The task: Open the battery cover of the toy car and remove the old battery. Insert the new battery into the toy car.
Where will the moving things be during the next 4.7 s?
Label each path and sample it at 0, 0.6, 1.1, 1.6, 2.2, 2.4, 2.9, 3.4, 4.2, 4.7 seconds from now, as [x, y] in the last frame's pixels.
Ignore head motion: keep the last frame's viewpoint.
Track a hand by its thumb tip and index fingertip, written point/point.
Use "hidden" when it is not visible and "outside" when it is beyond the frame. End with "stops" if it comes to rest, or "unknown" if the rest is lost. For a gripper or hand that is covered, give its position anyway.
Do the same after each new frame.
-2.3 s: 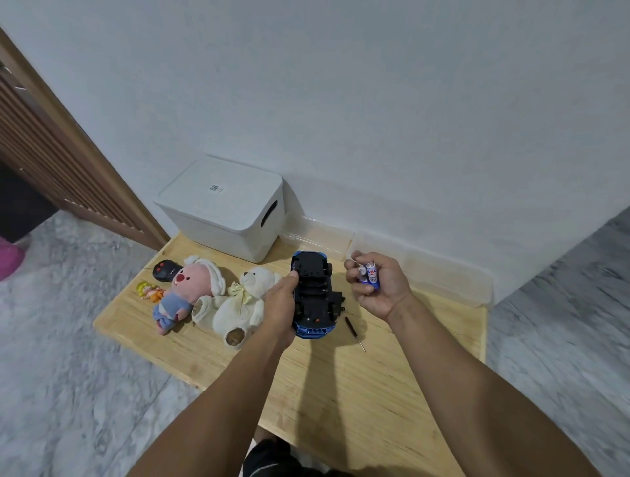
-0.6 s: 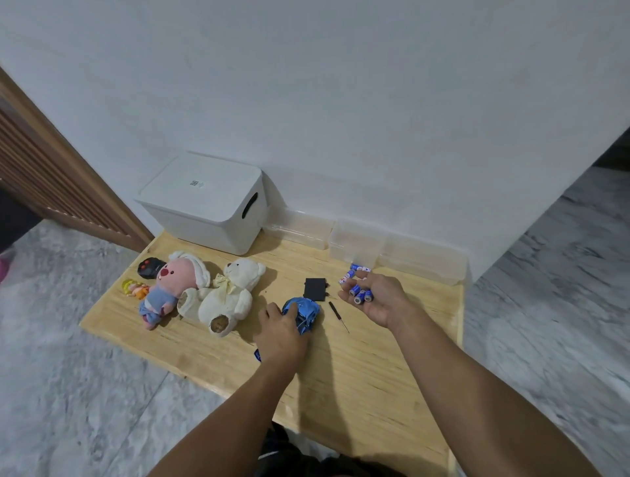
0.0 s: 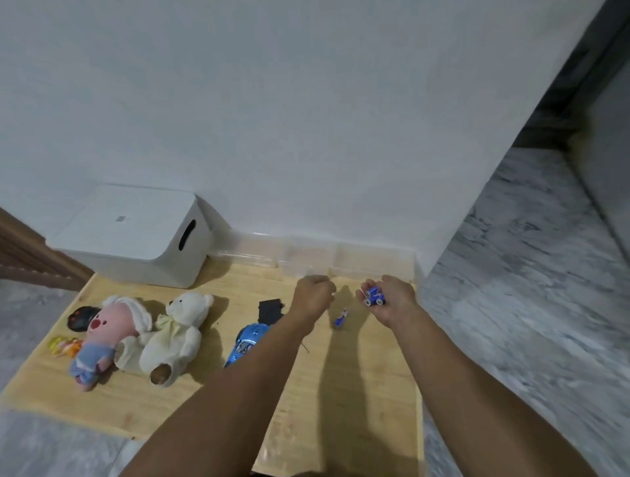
blue toy car: [246, 345] [246, 345] [246, 345] [246, 345] hidden hidden hidden [254, 367] [245, 349] [235, 332]
bunch of blue batteries: [374, 297] [385, 287] [389, 266] [383, 264] stops
left hand: [330, 288]/[337, 284] [348, 267]/[353, 251] [355, 261]/[343, 239] [340, 266]/[345, 265] [334, 278]/[344, 263] [336, 275]/[345, 264] [315, 288]/[330, 267] [274, 333]/[248, 313] [251, 346]/[229, 335] [235, 313]/[241, 321]
right hand: [378, 286]/[373, 279] [389, 275]/[386, 267] [399, 258]/[396, 257] [404, 263]/[415, 265] [403, 277]/[398, 276] [404, 296]/[399, 291] [383, 298]/[379, 283] [305, 320]/[302, 319] [288, 329]/[290, 325] [292, 328]/[285, 321]

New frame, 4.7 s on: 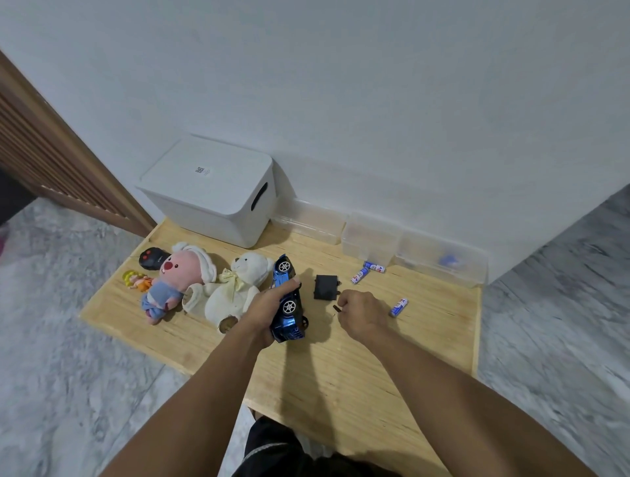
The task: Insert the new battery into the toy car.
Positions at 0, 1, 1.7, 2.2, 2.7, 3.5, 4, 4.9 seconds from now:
blue toy car: [288, 300] [304, 292] [327, 286] [331, 277] [329, 279] [327, 278] [331, 279] [314, 288]
blue and white battery: [399, 308] hidden [353, 262] [344, 251] [339, 257] [330, 260] [326, 262] [314, 276]
left hand: [302, 282]/[303, 291] [305, 278]/[313, 282] [308, 259]/[336, 273] [312, 249]/[333, 255] [309, 250]/[334, 263] [309, 251]/[326, 241] [311, 249]/[327, 232] [307, 271]/[314, 252]
right hand: [348, 307]/[341, 299] [386, 304]/[376, 293] [359, 252]/[363, 250] [351, 245]/[348, 242] [345, 262]/[338, 262] [338, 255]/[341, 256] [335, 262]/[337, 260] [378, 272]/[370, 265]

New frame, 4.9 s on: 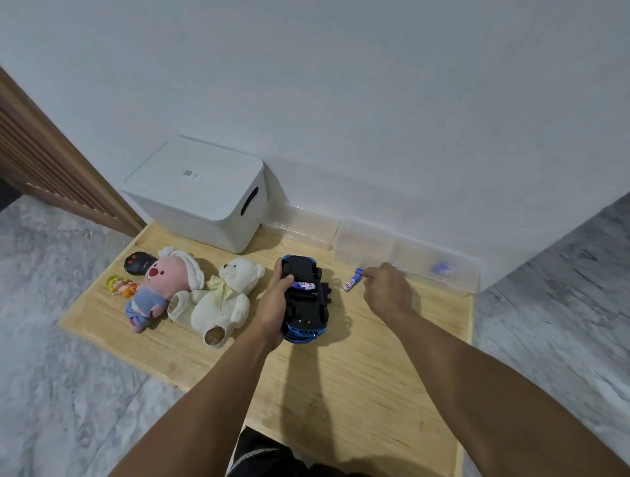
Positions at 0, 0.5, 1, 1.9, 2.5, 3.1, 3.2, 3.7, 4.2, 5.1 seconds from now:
blue toy car: [303, 299] [304, 293] [311, 288] [316, 287] [301, 291] [306, 285] [307, 283] [309, 287] [280, 291] [277, 299]
black battery cover: [326, 293] [326, 293] [326, 293] [326, 293] [326, 293] [326, 293] [326, 293] [326, 293] [326, 293] [304, 268]
blue and white battery: [304, 285] [304, 280] [309, 278] [316, 274] [301, 278] [305, 272] [306, 271] [309, 275] [283, 278] [276, 286]
blue and white battery: [352, 280] [349, 273] [308, 271] [316, 279] [301, 285] [304, 278] [303, 277] [307, 282] [283, 285] [275, 293]
blue and white battery: hidden hidden hidden hidden [364, 274] [323, 277] [320, 281] [309, 290] [282, 291] [277, 300]
left hand: [297, 280]/[304, 260] [289, 271]/[298, 251] [296, 266]/[300, 242] [302, 267]/[311, 241] [289, 268]/[293, 247] [296, 264]/[306, 245] [297, 263]/[306, 244] [296, 266]/[299, 242] [277, 276]/[273, 251] [262, 276]/[277, 263]
right hand: [370, 279]/[362, 272] [349, 270]/[351, 266] [313, 276]/[313, 268] [300, 286]/[323, 284] [374, 285]/[369, 276] [329, 272]/[323, 265] [327, 278]/[320, 269] [318, 291]/[316, 285] [338, 283]/[337, 285] [311, 255]/[307, 245]

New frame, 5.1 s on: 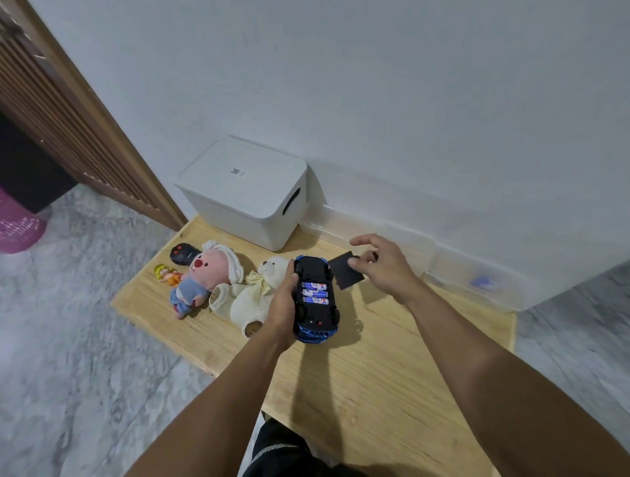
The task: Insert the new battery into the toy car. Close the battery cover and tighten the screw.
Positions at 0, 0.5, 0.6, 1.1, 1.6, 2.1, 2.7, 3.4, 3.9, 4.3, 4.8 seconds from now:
blue toy car: [315, 299] [328, 297] [328, 297] [329, 295] [329, 305] [317, 315] [315, 318] [327, 314] [326, 306] stops
black battery cover: [345, 270] [333, 289] [333, 289] [332, 289] [330, 300] [321, 310] [319, 313] [329, 309] [327, 302] stops
left hand: [301, 275]/[316, 263] [318, 259]/[345, 272] [317, 259]/[345, 271] [322, 271]/[318, 250] [322, 283]/[319, 263] [312, 292]/[303, 272] [309, 295]/[296, 275] [322, 291]/[312, 268] [319, 284]/[311, 263] [320, 281]/[314, 260] [323, 281]/[315, 260]
right hand: [351, 259]/[348, 248] [324, 272]/[324, 269] [324, 272]/[324, 269] [325, 274]/[330, 264] [345, 278]/[349, 286] [382, 317]/[376, 316] [364, 324]/[360, 325] [336, 289]/[334, 291] [336, 285]/[331, 280] [341, 287]/[332, 280] [344, 285]/[336, 278]

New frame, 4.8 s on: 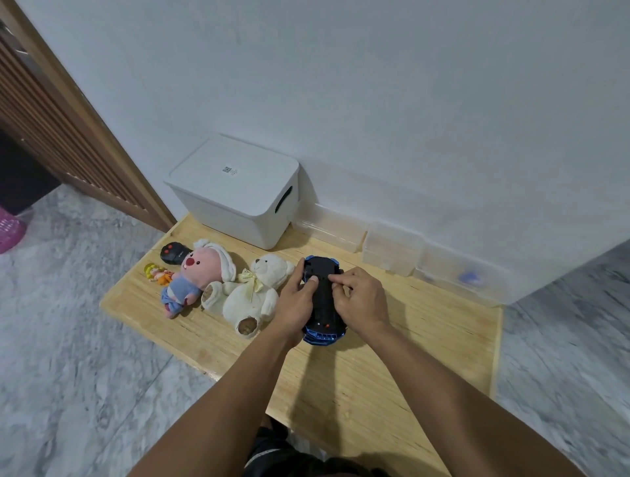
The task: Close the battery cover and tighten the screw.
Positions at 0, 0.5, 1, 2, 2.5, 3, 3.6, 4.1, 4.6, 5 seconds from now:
black battery cover: [324, 296] [325, 294] [325, 294] [329, 292] [330, 291] [334, 286] [334, 286] [331, 288] [333, 289] [326, 286]
small black screwdriver: hidden hidden hidden [362, 252] [343, 247] [346, 242] [344, 240] [342, 250] [358, 244] [338, 265]
left hand: [316, 277]/[308, 257] [318, 275]/[310, 255] [318, 275]/[309, 254] [318, 276]/[313, 255] [325, 273]/[317, 251] [326, 266]/[319, 243] [328, 265]/[316, 238] [321, 267]/[314, 240] [323, 268]/[316, 241] [317, 265]/[310, 237]
right hand: [336, 281]/[328, 275] [336, 281]/[328, 274] [337, 278]/[330, 274] [365, 241]/[361, 238] [341, 254]/[339, 233] [344, 244]/[343, 228] [345, 242]/[341, 226] [339, 237]/[356, 249] [340, 244]/[358, 263] [351, 263]/[342, 260]

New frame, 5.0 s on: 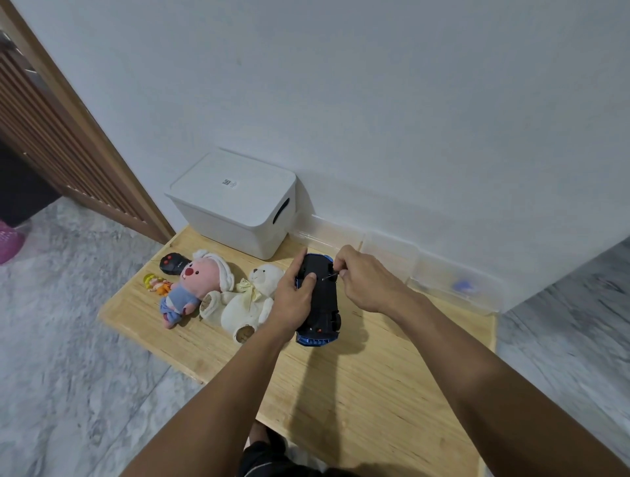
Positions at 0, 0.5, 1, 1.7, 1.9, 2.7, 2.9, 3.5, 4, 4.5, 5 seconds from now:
small black screwdriver: [334, 273] [335, 254] [331, 254] [337, 268] [336, 268] [337, 268] [338, 268] [336, 270] [337, 275] [339, 280] [335, 281]
left hand: [314, 273]/[307, 247] [318, 272]/[309, 249] [319, 275]/[308, 252] [317, 280]/[310, 255] [314, 276]/[309, 252] [319, 280]/[313, 254] [320, 280]/[315, 255] [317, 279]/[313, 254] [317, 280]/[314, 254] [321, 279]/[317, 251] [324, 280]/[322, 251]
right hand: [346, 271]/[338, 269] [337, 253]/[328, 236] [339, 250]/[330, 237] [337, 255]/[346, 259] [332, 245]/[356, 258] [335, 248]/[357, 272] [335, 253]/[348, 272] [330, 257]/[353, 269] [338, 264]/[356, 277] [341, 282]/[341, 279] [335, 276]/[344, 278]

